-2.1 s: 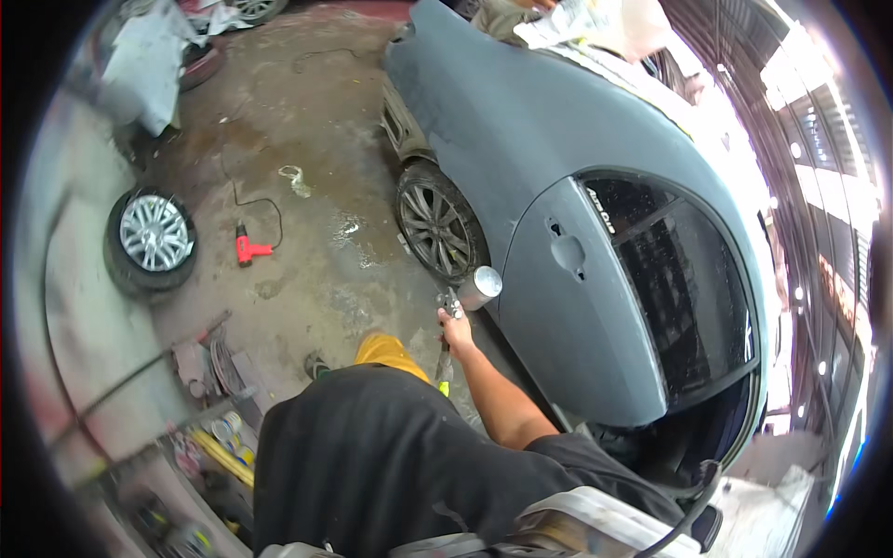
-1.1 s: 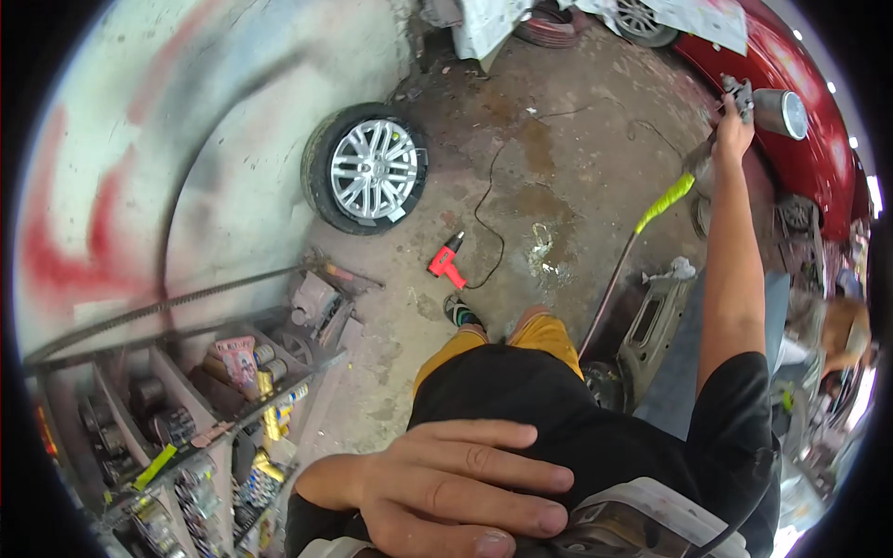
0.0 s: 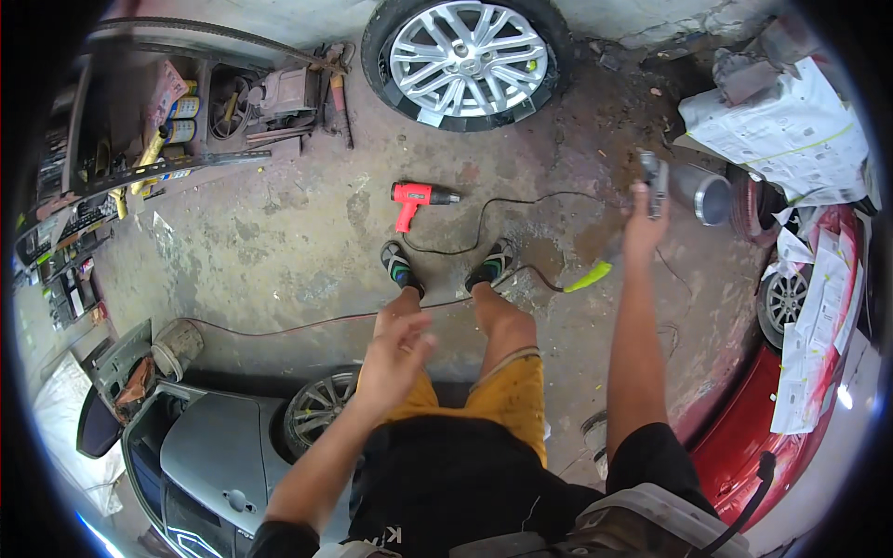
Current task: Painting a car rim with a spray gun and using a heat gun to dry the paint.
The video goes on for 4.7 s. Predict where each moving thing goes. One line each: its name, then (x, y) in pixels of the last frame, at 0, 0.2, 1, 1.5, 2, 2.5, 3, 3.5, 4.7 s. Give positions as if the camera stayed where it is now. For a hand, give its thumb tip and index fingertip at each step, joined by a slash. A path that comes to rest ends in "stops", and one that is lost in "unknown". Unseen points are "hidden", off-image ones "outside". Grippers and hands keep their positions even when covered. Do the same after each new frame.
metal paint spray gun with cup: (673, 188) (586, 158) (525, 65) (556, 115) (558, 163) (570, 183) (591, 213) (586, 211) (579, 218)
red and black heat gun: (414, 197) (414, 197) (433, 190) (448, 179) (443, 177) (496, 185) (531, 210) (527, 204) (441, 176)
left hand: (438, 345)/(431, 319) (424, 263)/(417, 258) (434, 211)/(423, 201) (447, 204)/(445, 197) (444, 209)/(442, 196) (495, 200)/(499, 199) (531, 220)/(535, 222) (521, 219)/(530, 215) (558, 220)/(564, 219)
right hand: (642, 185)/(658, 176) (559, 169)/(578, 152) (495, 83)/(515, 64) (526, 128)/(537, 118) (527, 170)/(537, 163) (533, 179)/(556, 170) (565, 197)/(576, 196) (562, 195)/(568, 195) (544, 204)/(563, 202)

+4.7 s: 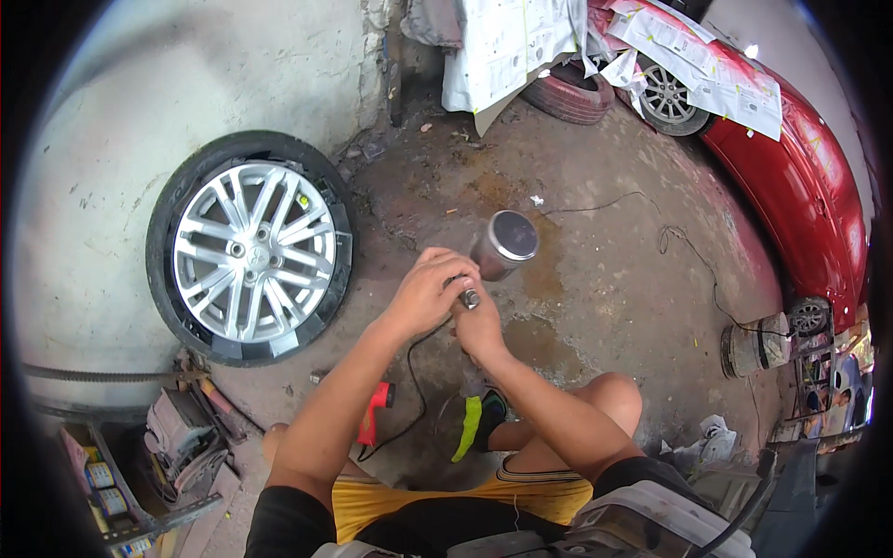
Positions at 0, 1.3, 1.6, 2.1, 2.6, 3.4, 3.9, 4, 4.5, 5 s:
metal paint spray gun with cup: (488, 259) (526, 267) (453, 254) (376, 256) (369, 259) (339, 284) (370, 268) (359, 270) (319, 287) (297, 301)
left hand: (472, 283)/(475, 275) (512, 286)/(515, 287) (457, 297)/(459, 288) (380, 306)/(376, 295) (370, 321)/(370, 309) (346, 341)/(332, 324) (415, 369)/(424, 357) (407, 368)/(418, 357) (379, 375)/(390, 359) (396, 409)/(371, 405)
right hand: (449, 296)/(463, 273) (492, 294)/(490, 286) (442, 304)/(440, 303) (370, 316)/(370, 302) (370, 328)/(363, 302) (337, 334)/(331, 298) (346, 306)/(348, 302) (337, 316)/(342, 294) (307, 346)/(300, 302) (302, 348)/(291, 310)

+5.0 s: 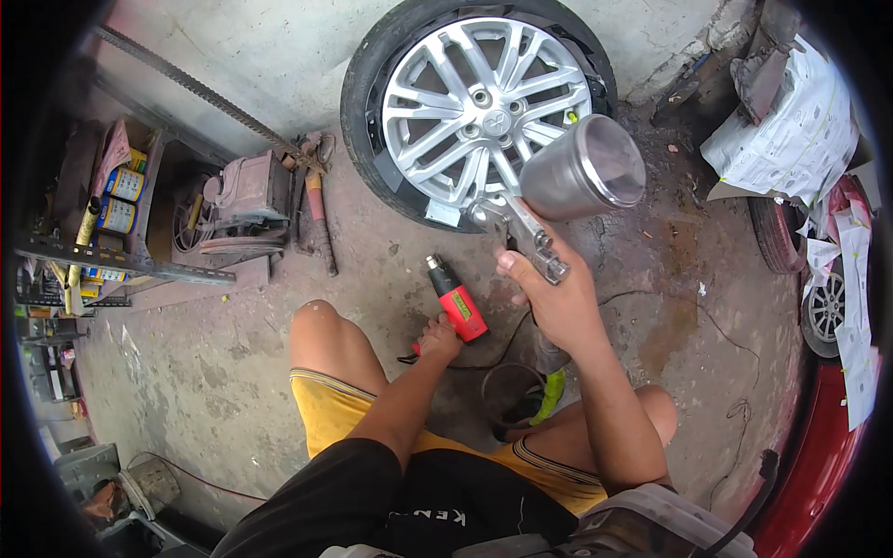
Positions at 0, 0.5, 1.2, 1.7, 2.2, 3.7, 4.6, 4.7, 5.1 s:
metal paint spray gun with cup: (537, 206) (573, 233) (621, 194) (590, 144) (563, 113) (641, 152) (647, 157) (661, 144) (630, 203)
red and black heat gun: (458, 307) (467, 326) (450, 318) (411, 313) (403, 288) (450, 282) (473, 285) (475, 287) (464, 281)
left hand: (460, 340)/(441, 319) (467, 353)/(444, 340) (449, 338)/(442, 319) (411, 334)/(406, 317) (401, 313)/(394, 296) (446, 311)/(443, 294) (461, 316)/(455, 297) (464, 319)/(463, 292) (459, 310)/(455, 291)
right hand: (506, 254)/(516, 206) (545, 276)/(558, 226) (587, 232)/(601, 189) (540, 185)/(562, 135) (517, 147)/(533, 107) (594, 165)/(608, 148) (621, 200)/(635, 158) (627, 183)/(645, 142) (597, 237)/(608, 204)

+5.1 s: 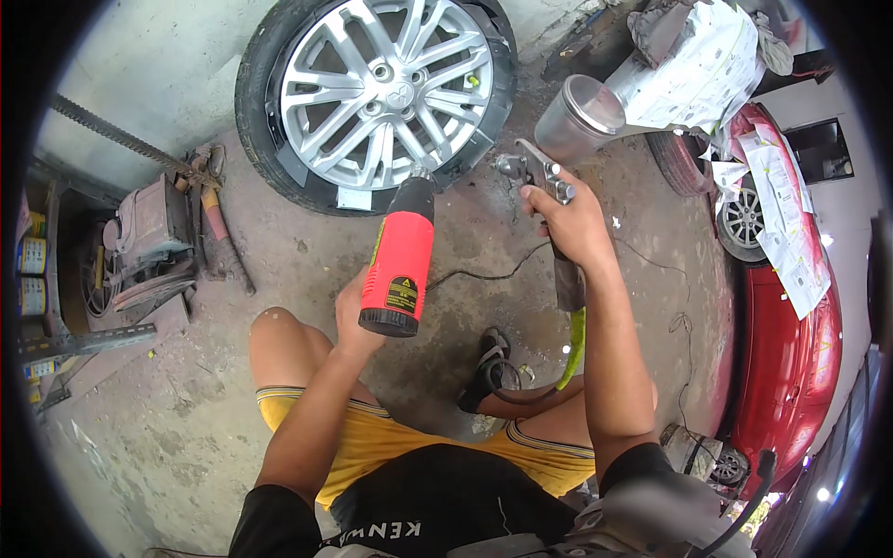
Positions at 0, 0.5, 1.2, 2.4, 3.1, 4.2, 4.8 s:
metal paint spray gun with cup: (554, 153) (527, 87) (504, 79) (550, 101) (567, 157) (526, 172) (461, 144)
red and black heat gun: (400, 261) (407, 267) (425, 212) (416, 226) (407, 250) (365, 289) (356, 295)
left hand: (400, 293)/(391, 274) (402, 297)/(396, 275) (418, 253)/(412, 237) (411, 270)/(406, 253) (399, 296)/(400, 271) (379, 328)/(371, 305) (364, 339)/(364, 316)
right hand: (528, 191)/(531, 159) (499, 115)/(513, 87) (475, 100)/(491, 87) (521, 134)/(535, 107) (538, 193)/(553, 156) (493, 207)/(497, 199) (441, 183)/(441, 179)

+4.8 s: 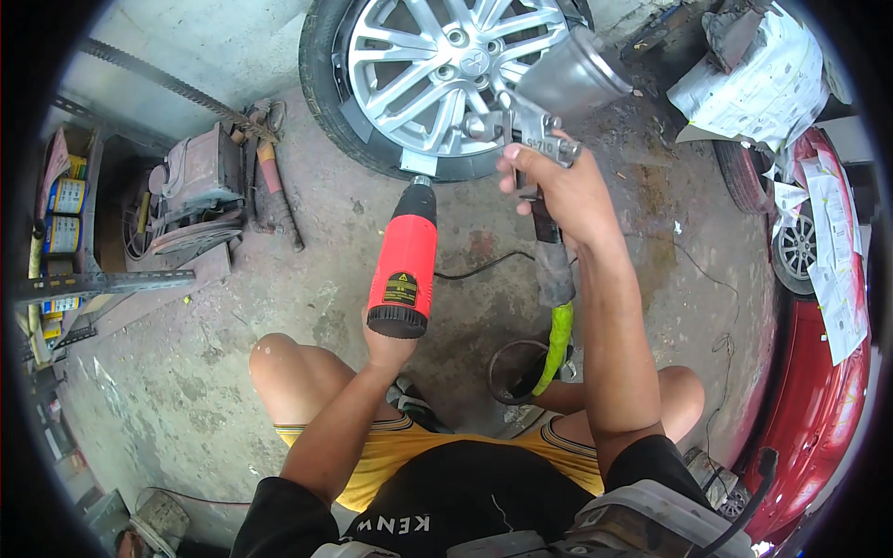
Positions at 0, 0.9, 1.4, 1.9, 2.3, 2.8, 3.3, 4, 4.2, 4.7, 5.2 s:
metal paint spray gun with cup: (536, 114) (505, 78) (462, 103) (553, 118) (512, 98) (523, 54) (581, 5) (657, 88) (593, 100) (613, 128) (621, 177)
red and black heat gun: (406, 262) (411, 242) (375, 233) (386, 234) (391, 237) (390, 237) (396, 235) (393, 230) (396, 228) (389, 227) (390, 232)
left hand: (408, 308)/(412, 285) (413, 287)/(407, 259) (393, 274)/(382, 254) (398, 277)/(393, 256) (400, 278)/(392, 256) (406, 280)/(397, 266) (409, 276)/(401, 254) (410, 268)/(400, 249) (413, 263)/(403, 244) (408, 260)/(397, 245) (410, 275)/(399, 250)
right hand: (512, 152)/(511, 149) (484, 123)/(491, 85) (445, 148)/(451, 111) (525, 167)/(532, 124) (493, 154)/(498, 95) (491, 117)/(498, 57) (542, 41)/(561, 7) (608, 101)/(630, 77) (566, 131)/(585, 94) (579, 160)/(600, 125) (577, 195)/(599, 164)

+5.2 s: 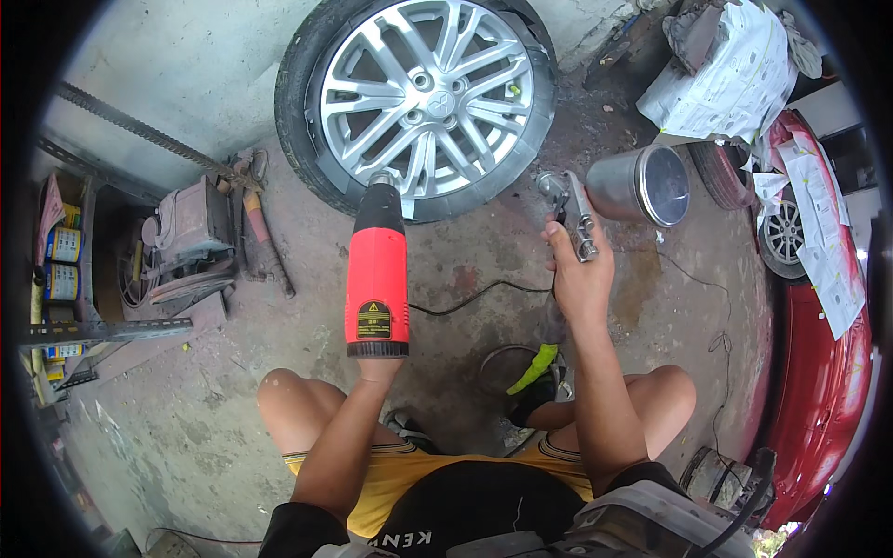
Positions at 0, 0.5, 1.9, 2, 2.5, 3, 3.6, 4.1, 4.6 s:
metal paint spray gun with cup: (590, 202) (471, 85) (558, 193) (557, 201) (520, 239) (529, 231) (571, 208) (569, 174) (563, 94)
red and black heat gun: (377, 275) (394, 264) (389, 287) (386, 293) (368, 299) (374, 294) (429, 327) (419, 308) (419, 304)
left hand: (399, 314)/(386, 291) (415, 302)/(403, 284) (404, 326)/(397, 311) (405, 329)/(398, 317) (382, 336)/(373, 314) (383, 331)/(373, 309) (402, 347)/(419, 327) (396, 332)/(415, 312) (406, 327)/(409, 313)
right hand: (548, 226)/(568, 191) (444, 117)/(459, 90) (535, 240)/(540, 199) (536, 243)/(543, 202) (498, 278)/(505, 232) (499, 260)/(514, 223) (549, 235)/(567, 201) (549, 209)/(556, 173) (538, 129)/(545, 99)

